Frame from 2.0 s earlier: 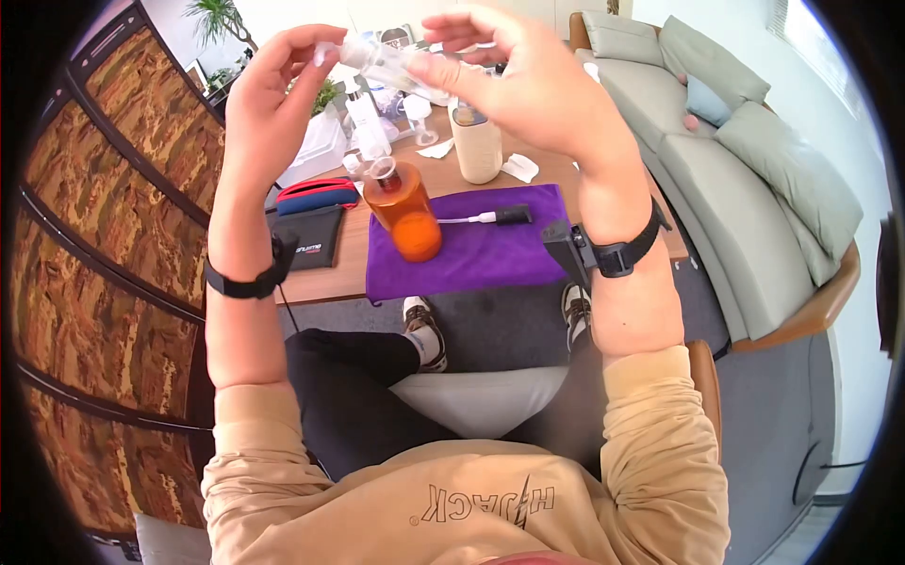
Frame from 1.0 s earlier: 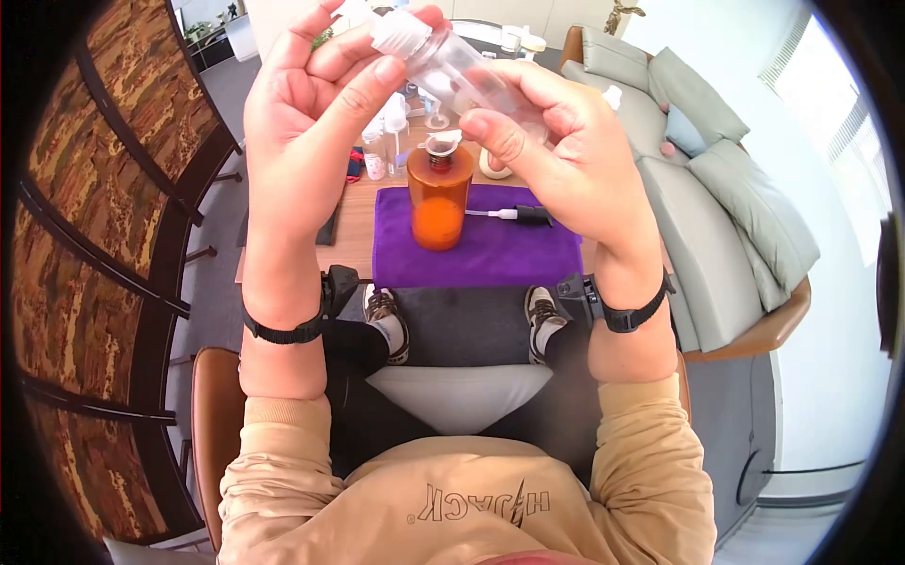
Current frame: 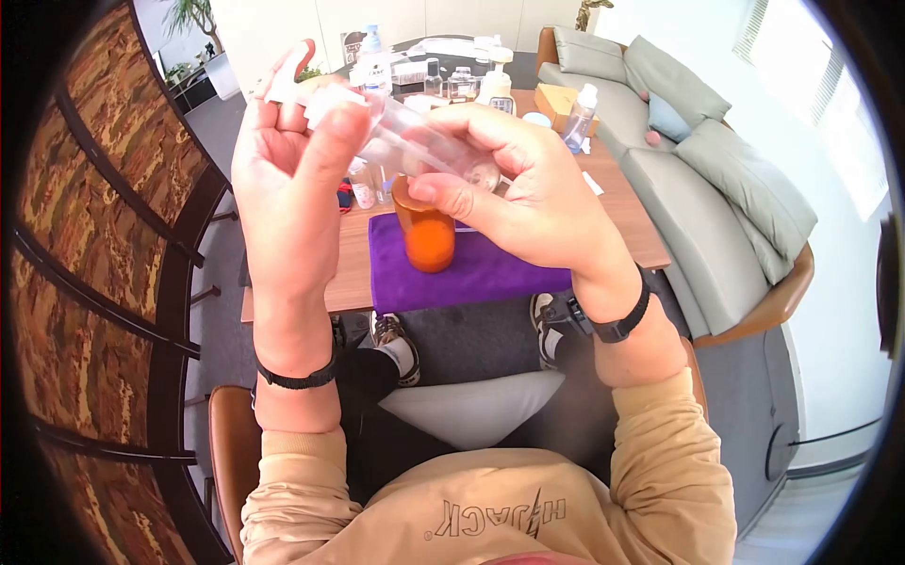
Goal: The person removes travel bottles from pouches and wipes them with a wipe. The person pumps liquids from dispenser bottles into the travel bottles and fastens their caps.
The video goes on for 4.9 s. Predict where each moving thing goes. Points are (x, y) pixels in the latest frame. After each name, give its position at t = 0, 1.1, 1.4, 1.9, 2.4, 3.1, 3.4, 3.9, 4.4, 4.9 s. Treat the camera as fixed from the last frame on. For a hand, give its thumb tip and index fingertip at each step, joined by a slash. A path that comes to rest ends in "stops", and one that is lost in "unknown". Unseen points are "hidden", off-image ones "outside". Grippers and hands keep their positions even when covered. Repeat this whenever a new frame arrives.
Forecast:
clear travel pump bottle: (424, 147) (439, 107) (472, 75) (504, 64) (513, 69) (502, 110) (494, 132) (484, 151) (480, 148) (468, 131)
white pump head with tube: (322, 99) (232, 88) (207, 98) (316, 159) (372, 233) (392, 248) (387, 264) stops
left hand: (336, 102)/(313, 49) (221, 94)/(230, 68) (220, 98)/(217, 80) (335, 157)/(323, 148) (372, 236)/(353, 229) (398, 270)/(378, 243) (399, 250)/(375, 204) (435, 182)/(417, 152) (426, 178)/(418, 151) (428, 181)/(418, 156)
right hand: (419, 188)/(415, 144) (443, 153)/(439, 111) (474, 114)/(480, 76) (503, 98)/(505, 64) (515, 104)/(515, 68) (502, 145)/(506, 104) (503, 165)/(500, 123) (498, 175)/(495, 138) (490, 173)/(484, 128) (477, 155)/(474, 77)

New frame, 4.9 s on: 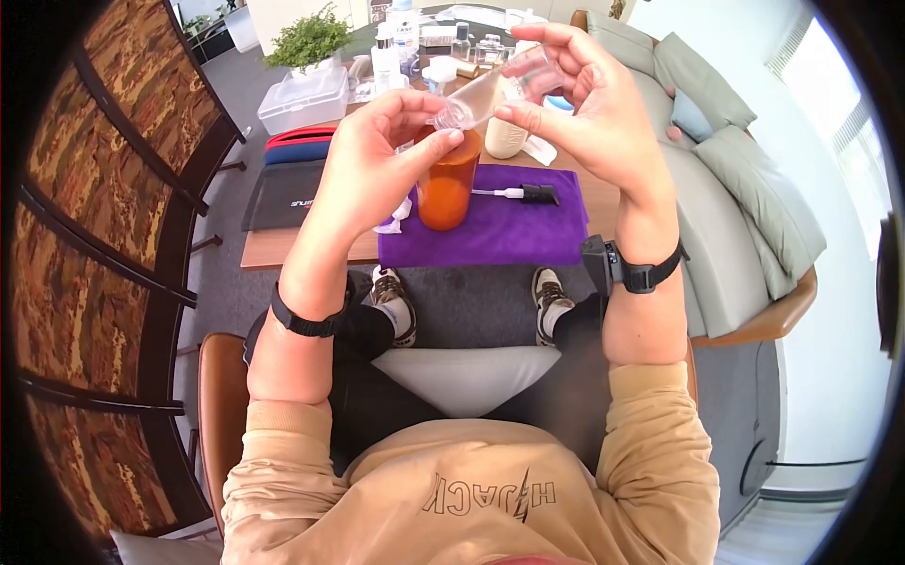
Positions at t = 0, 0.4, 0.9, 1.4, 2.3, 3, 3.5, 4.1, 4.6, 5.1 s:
clear travel pump bottle: (498, 89) (480, 69) (458, 67) (452, 68) (507, 99) (510, 100) (517, 68) (511, 68) (495, 66) (482, 81)
white pump head with tube: (399, 213) (399, 213) (399, 213) (399, 213) (399, 213) (399, 213) (401, 204) (281, 129) (281, 118) (277, 108)
left hand: (451, 134)/(443, 110) (449, 134)/(446, 110) (450, 133)/(447, 112) (452, 134)/(448, 112) (453, 135)/(446, 112) (440, 128)/(411, 79) (405, 217)/(380, 204) (289, 147)/(288, 110) (278, 139)/(298, 81) (267, 128)/(294, 71)
right hand: (505, 113)/(510, 37) (479, 86)/(499, 22) (455, 83)/(474, 26) (452, 87)/(472, 33) (519, 112)/(513, 63) (532, 127)/(518, 95) (543, 97)/(531, 61) (538, 100)/(529, 64) (519, 99)/(506, 50) (510, 115)/(491, 65)

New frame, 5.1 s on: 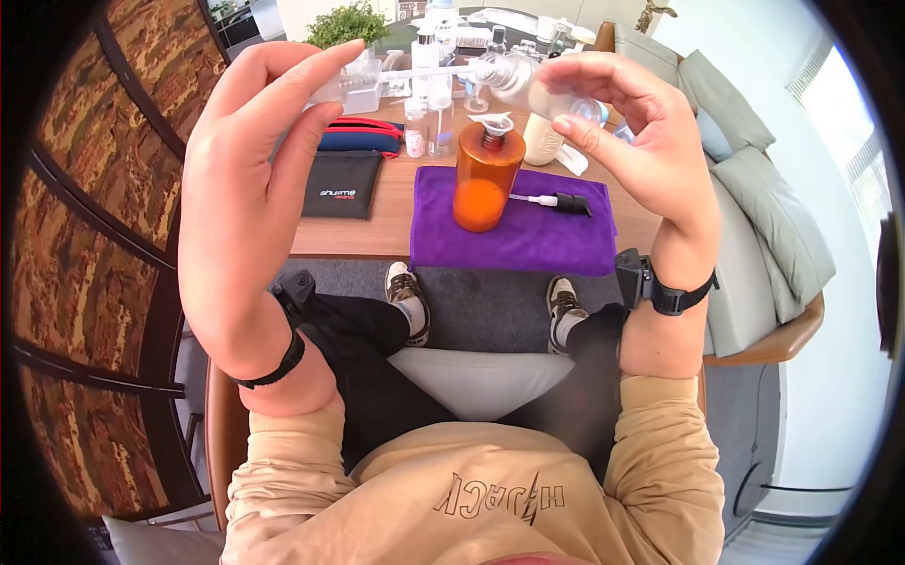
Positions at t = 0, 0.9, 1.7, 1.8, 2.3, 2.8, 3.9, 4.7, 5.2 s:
clear travel pump bottle: (540, 88) (471, 174) (474, 162) (474, 165) (464, 138) (454, 141) (428, 146) (414, 162) (486, 13)
white pump head with tube: (346, 85) (397, 136) (390, 137) (390, 144) (399, 84) (402, 77) (390, 57) (401, 57) outside
left hand: (321, 108)/(358, 51) (378, 147)/(422, 100) (384, 160)/(391, 93) (387, 168)/(398, 94) (379, 147)/(324, 6) (386, 96)/outside (336, 56)/(349, 12) (405, 77)/(365, 10) (323, 41)/outside
right hand: (565, 124)/(551, 72) (499, 200)/(471, 150) (499, 192)/(475, 133) (499, 195)/(475, 137) (498, 182)/(478, 113) (477, 186)/(464, 110) (438, 185)/(434, 113) (417, 204)/(420, 118) (517, 7)/outside

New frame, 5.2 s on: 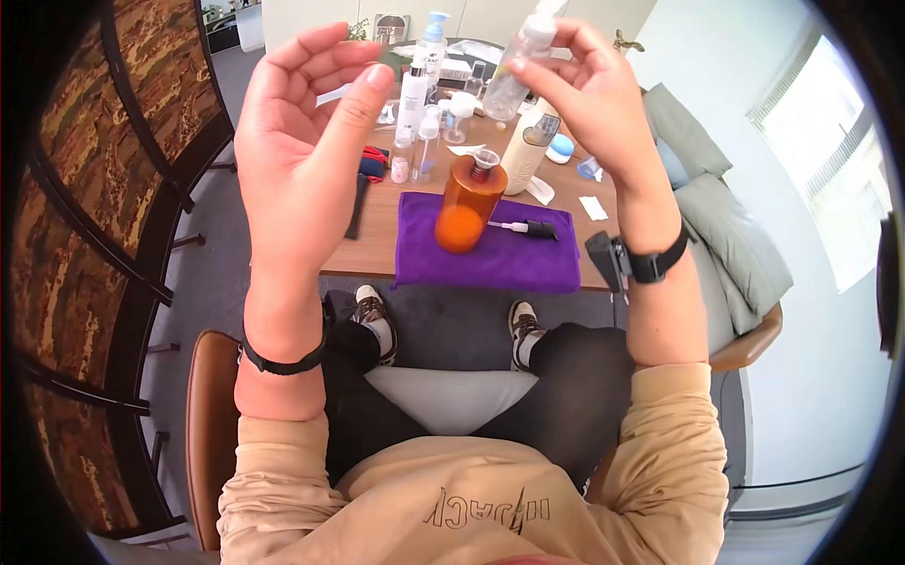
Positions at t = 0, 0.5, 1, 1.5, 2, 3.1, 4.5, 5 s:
clear travel pump bottle: (512, 78) (466, 121) (456, 147) (459, 151) (469, 139) stops
white pump head with tube: (539, 27) (484, 90) (467, 118) (466, 131) (470, 122) stops
small clear funnel: (485, 158) (485, 158) (485, 158) (485, 158) (485, 158) (500, 159) (566, 192) hidden
left hand: (376, 74)/(349, 28) (333, 69)/(310, 30) (341, 70)/(319, 28) (357, 80)/(332, 37) (451, 141)/(447, 116) (497, 152)/(504, 143) (482, 162)/(467, 127) (493, 200)/(467, 137)
right hand: (520, 63)/(525, 28) (474, 122)/(475, 96) (466, 143)/(461, 109) (471, 151)/(461, 112) (561, 118)/(555, 100) (534, 171)/(532, 156) (563, 196)/(567, 202) (546, 238)/(540, 215)

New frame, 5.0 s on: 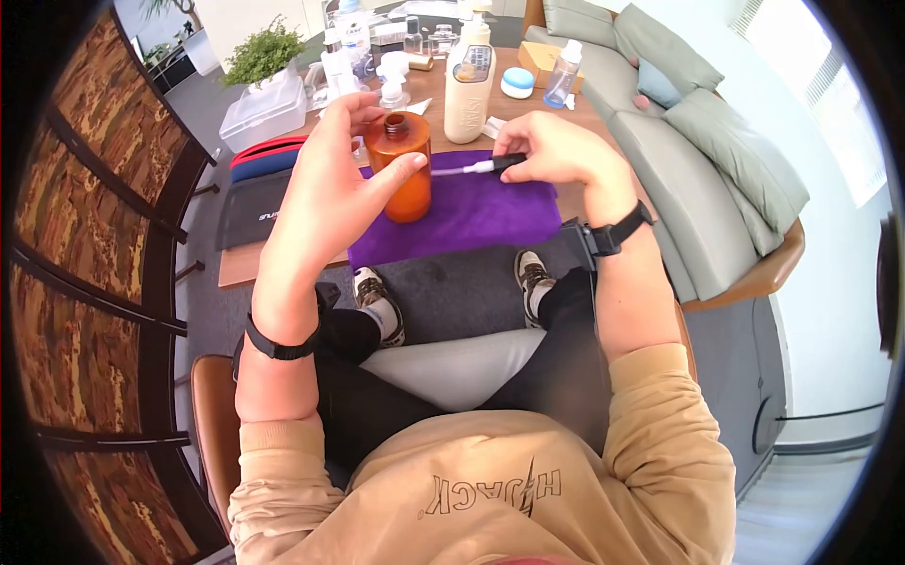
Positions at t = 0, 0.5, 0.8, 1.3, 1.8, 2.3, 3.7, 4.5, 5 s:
black pump head with tube: (493, 164) (525, 62) (539, 28) (465, 37) (387, 99) (382, 104) (395, 104) stops
left hand: (415, 157)/(371, 98) (414, 157)/(375, 100) (416, 158)/(378, 100) (418, 159)/(380, 101) (418, 157)/(379, 111) stops
right hand: (509, 182)/(499, 158) (541, 79)/(529, 52) (567, 37)/(552, 25) (478, 38)/(484, 39) (393, 126)/(412, 117) (393, 125)/(380, 67) (406, 124)/(387, 66) (398, 131)/(387, 70) (392, 134)/(384, 74)

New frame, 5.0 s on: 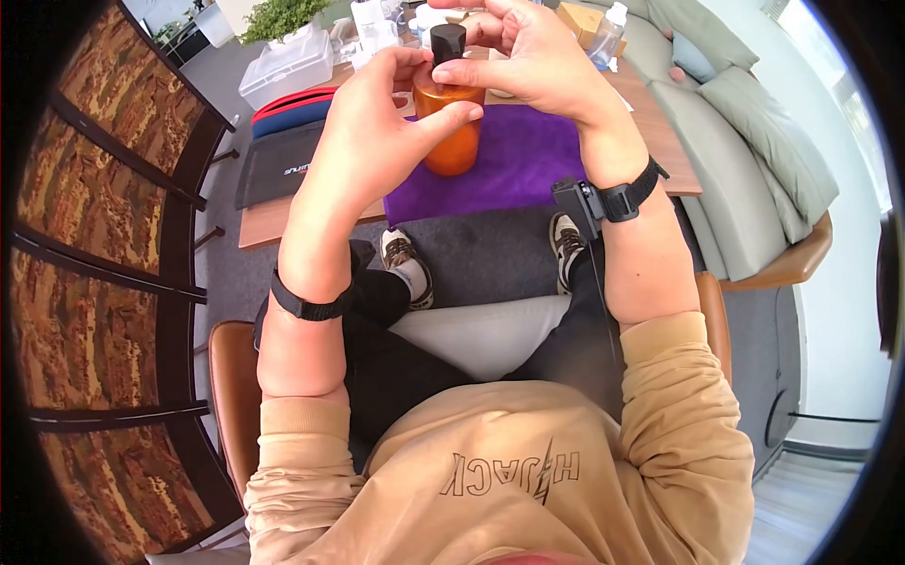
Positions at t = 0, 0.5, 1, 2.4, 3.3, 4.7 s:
amber dispenser bottle: (448, 121) (483, 91) (541, 96) (532, 111) stops
black pump head with tube: (448, 45) (490, 14) (535, 25) hidden hidden hidden
small clear bottle with pink label: hidden hidden (375, 91) (410, 73) (472, 76) (461, 43)
small translucent white cap: hidden hidden (365, 64) (389, 24) (405, 61) (401, 124)
left hand: (468, 109)/(424, 59) (403, 97)/(376, 51) (375, 70)/(356, 48) (378, 23)/outside (428, 47)/(405, 55) (400, 108)/(398, 104)
right hand: (443, 72)/(432, 12) (482, 44)/outside (527, 53)/(529, 2) (456, 77)/(443, 2) (479, 90)/(469, 42) (484, 84)/(479, 42)

